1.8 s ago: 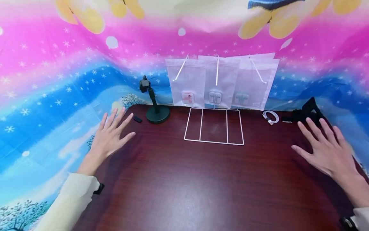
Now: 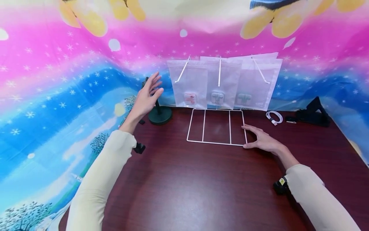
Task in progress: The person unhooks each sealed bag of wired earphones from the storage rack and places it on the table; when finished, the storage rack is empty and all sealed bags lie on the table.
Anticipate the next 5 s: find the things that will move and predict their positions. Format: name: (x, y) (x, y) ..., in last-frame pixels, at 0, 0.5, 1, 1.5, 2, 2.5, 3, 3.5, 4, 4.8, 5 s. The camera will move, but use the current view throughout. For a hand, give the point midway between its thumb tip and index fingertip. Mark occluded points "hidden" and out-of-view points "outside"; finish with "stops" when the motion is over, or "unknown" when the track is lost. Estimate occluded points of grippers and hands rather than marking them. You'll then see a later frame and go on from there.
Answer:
sealed bag with pink earphones: (189, 84) (189, 84) (189, 84) (189, 83) (186, 91) (181, 102) (177, 108) (177, 117) (161, 130) (163, 142) (164, 142)
left hand: (158, 81) (165, 68) (167, 65) (170, 70) (164, 77) (160, 83) (154, 87) (150, 92) (137, 105) (143, 114) (145, 116)

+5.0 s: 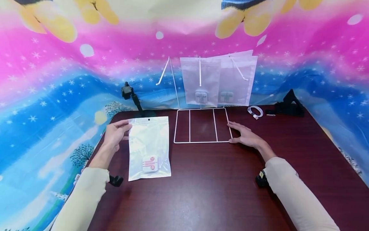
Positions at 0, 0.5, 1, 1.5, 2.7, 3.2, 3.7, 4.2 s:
sealed bag with pink earphones: (149, 148) (151, 152) (153, 154) (154, 155) (159, 159) stops
left hand: (128, 122) (134, 127) (137, 130) (138, 131) (148, 108) (170, 94) (177, 79) (177, 72)

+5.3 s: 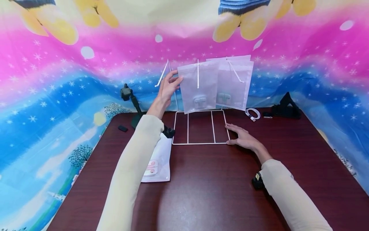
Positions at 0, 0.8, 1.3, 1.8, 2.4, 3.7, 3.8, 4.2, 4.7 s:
sealed bag with light blue earphones: (199, 87) (198, 99) (198, 108) (198, 113) (192, 120) (112, 144) (104, 146) (94, 149) (99, 150)
left hand: (180, 74) (183, 80) (183, 88) (180, 94) (174, 98) (90, 124) (81, 125) (71, 127) (72, 126)

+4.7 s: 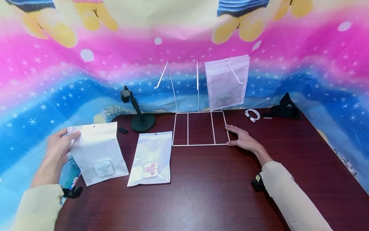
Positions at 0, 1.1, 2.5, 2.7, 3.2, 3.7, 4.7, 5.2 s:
sealed bag with light blue earphones: (99, 153) (115, 160) (111, 162) stops
left hand: (72, 129) (100, 137) (148, 122) (158, 124) (171, 129) (171, 133) stops
right hand: (223, 135) (223, 135) (223, 134) (223, 134) (223, 135) (223, 135) (228, 123) (243, 87)

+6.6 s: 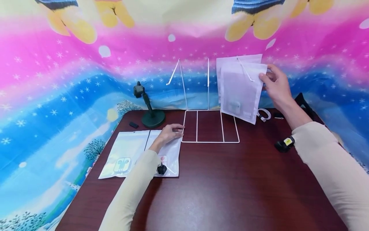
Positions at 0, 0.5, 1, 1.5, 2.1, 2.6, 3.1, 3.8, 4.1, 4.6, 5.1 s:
sealed bag with green earphones: (242, 92) (249, 102) (251, 109) (256, 116) (268, 135) (270, 141) (268, 145) (263, 147) stops
right hand: (255, 70) (265, 76) (270, 82) (277, 87) (282, 106) (283, 113) (282, 120) (275, 123) (276, 121) (274, 114) (273, 96)

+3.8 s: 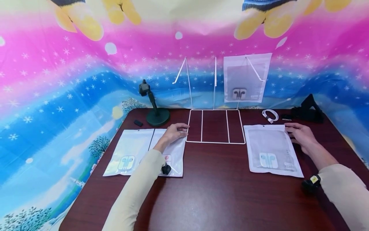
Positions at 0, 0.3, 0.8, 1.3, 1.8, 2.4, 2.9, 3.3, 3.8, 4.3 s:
sealed bag with black earphones: (246, 78) (246, 78) (246, 78) (246, 78) (246, 78) (246, 78) (249, 84) (253, 91) (259, 102) (268, 109)
right hand: (283, 125) (284, 123) (282, 116) (282, 97) (273, 78) (267, 69) (264, 69) (268, 73) (279, 81) (287, 85)

